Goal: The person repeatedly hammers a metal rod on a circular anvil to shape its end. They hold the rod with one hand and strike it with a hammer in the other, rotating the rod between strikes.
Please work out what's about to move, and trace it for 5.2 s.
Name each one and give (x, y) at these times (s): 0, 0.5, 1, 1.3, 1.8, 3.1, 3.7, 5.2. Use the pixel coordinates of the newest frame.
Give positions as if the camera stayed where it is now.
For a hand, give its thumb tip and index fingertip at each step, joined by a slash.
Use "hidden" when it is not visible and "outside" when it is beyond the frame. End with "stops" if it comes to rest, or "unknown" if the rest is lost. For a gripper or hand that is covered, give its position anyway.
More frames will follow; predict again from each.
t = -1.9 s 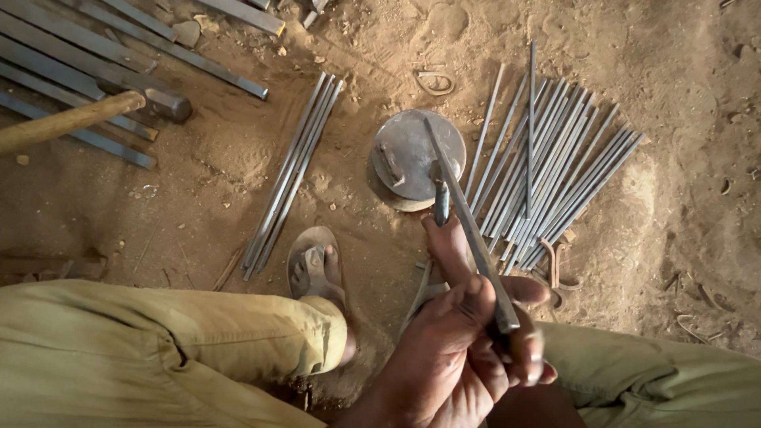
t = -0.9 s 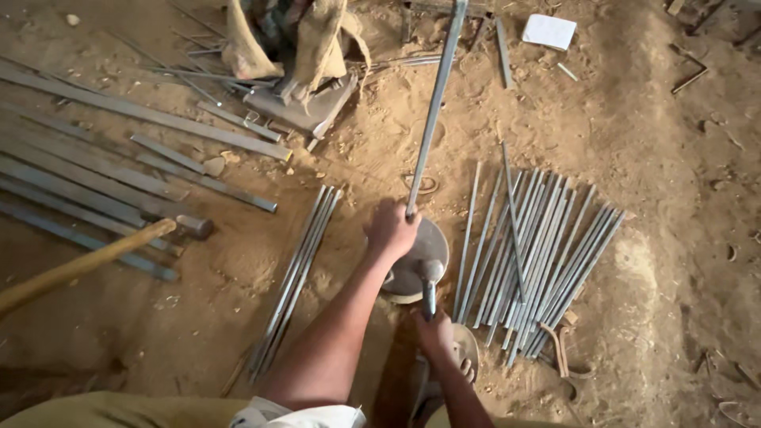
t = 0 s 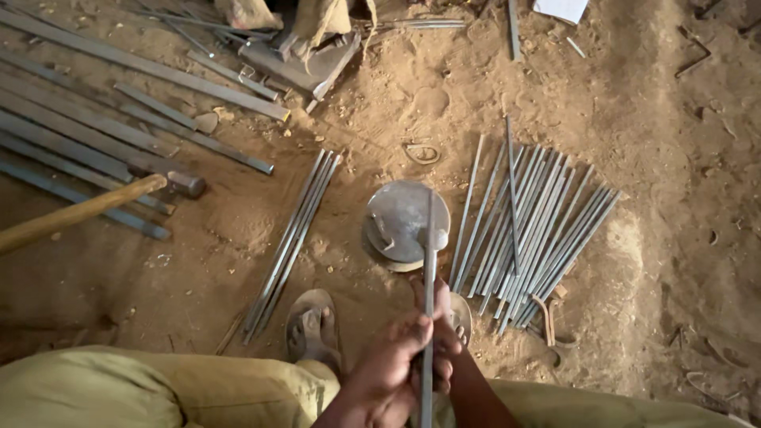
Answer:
square metal rod: (428, 303) (458, 315) stops
left hand: (425, 322)/(447, 327) (466, 367)/(496, 351) (467, 380)/(482, 329) (462, 387)/(479, 342) (461, 384)/(470, 344) (464, 388)/(482, 345) (461, 389)/(481, 338) (468, 388)/(477, 341)
right hand: (414, 280)/(418, 290) (417, 278)/(428, 277) (418, 279)/(428, 272) (417, 279)/(425, 278) (417, 279)/(426, 275) (420, 288)/(425, 292) (528, 425)/(511, 412) (414, 279)/(420, 281)

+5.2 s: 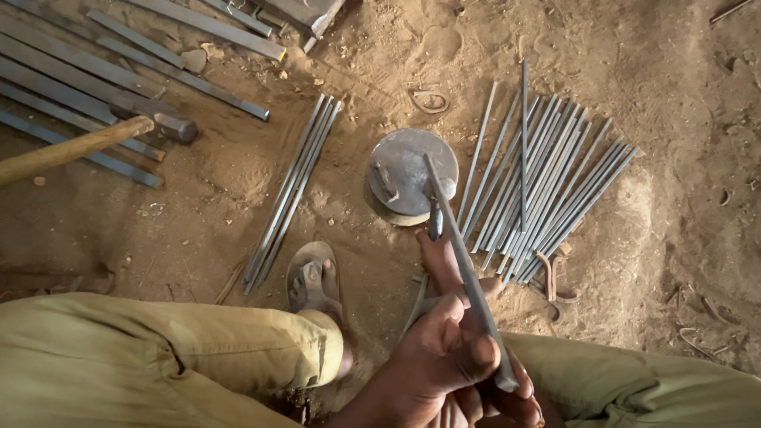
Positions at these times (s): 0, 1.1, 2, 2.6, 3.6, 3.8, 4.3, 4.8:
square metal rod: (465, 266) (466, 271) (464, 271) (396, 237) (393, 243) (395, 242) (399, 242) (402, 245)
ball-peen hammer with metal handle: (435, 214) (437, 213) (436, 212) (438, 204) (488, 142) (535, 93) (468, 146) (532, 87)
left hand: (482, 338)/(487, 294) (492, 347)/(489, 299) (503, 351)/(483, 310) (374, 367)/(348, 344) (362, 360)/(344, 348) (364, 359)/(345, 347) (363, 354)/(352, 347) (364, 363)/(353, 354)
right hand: (416, 234)/(423, 236) (418, 231)/(425, 232) (417, 231)/(424, 233) (418, 222)/(426, 233) (476, 156)/(467, 174) (510, 123)/(495, 135) (468, 163)/(452, 176) (510, 118)/(495, 126)

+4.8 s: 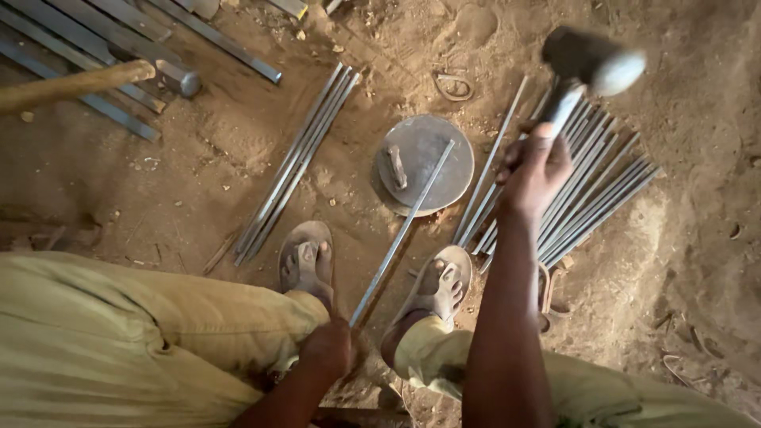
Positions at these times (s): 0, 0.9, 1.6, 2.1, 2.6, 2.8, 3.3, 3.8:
square metal rod: (402, 233) (416, 246) (433, 238) (435, 235) (433, 236) (433, 237) (434, 235) (430, 195)
ball-peen hammer with metal handle: (571, 93) (455, 180) (465, 195) (463, 195) (463, 194) (463, 193) (463, 192) (459, 199)
left hand: (348, 345)/(338, 335) (409, 317)/(402, 306) (433, 312)/(436, 298) (427, 300)/(438, 310) (418, 300)/(443, 297) (414, 300)/(442, 290) (417, 299)/(438, 286) (419, 269)/(424, 277)
right hand: (541, 124)/(523, 129) (445, 200)/(440, 209) (455, 208)/(440, 224) stops

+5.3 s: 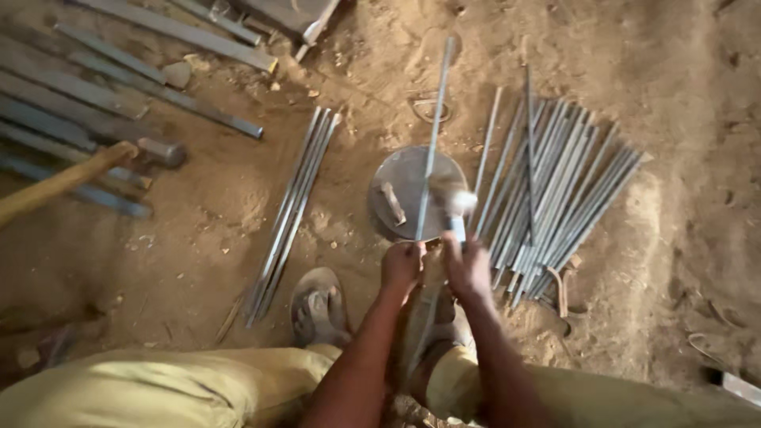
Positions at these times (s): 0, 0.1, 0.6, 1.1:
square metal rod: (433, 145) (435, 146) (417, 189) (421, 177)
ball-peen hammer with metal handle: (454, 216) (456, 219) (467, 217) (484, 210)
left hand: (426, 234)/(425, 249) (426, 233)/(424, 244) (415, 271)/(418, 276) (419, 269)/(421, 279)

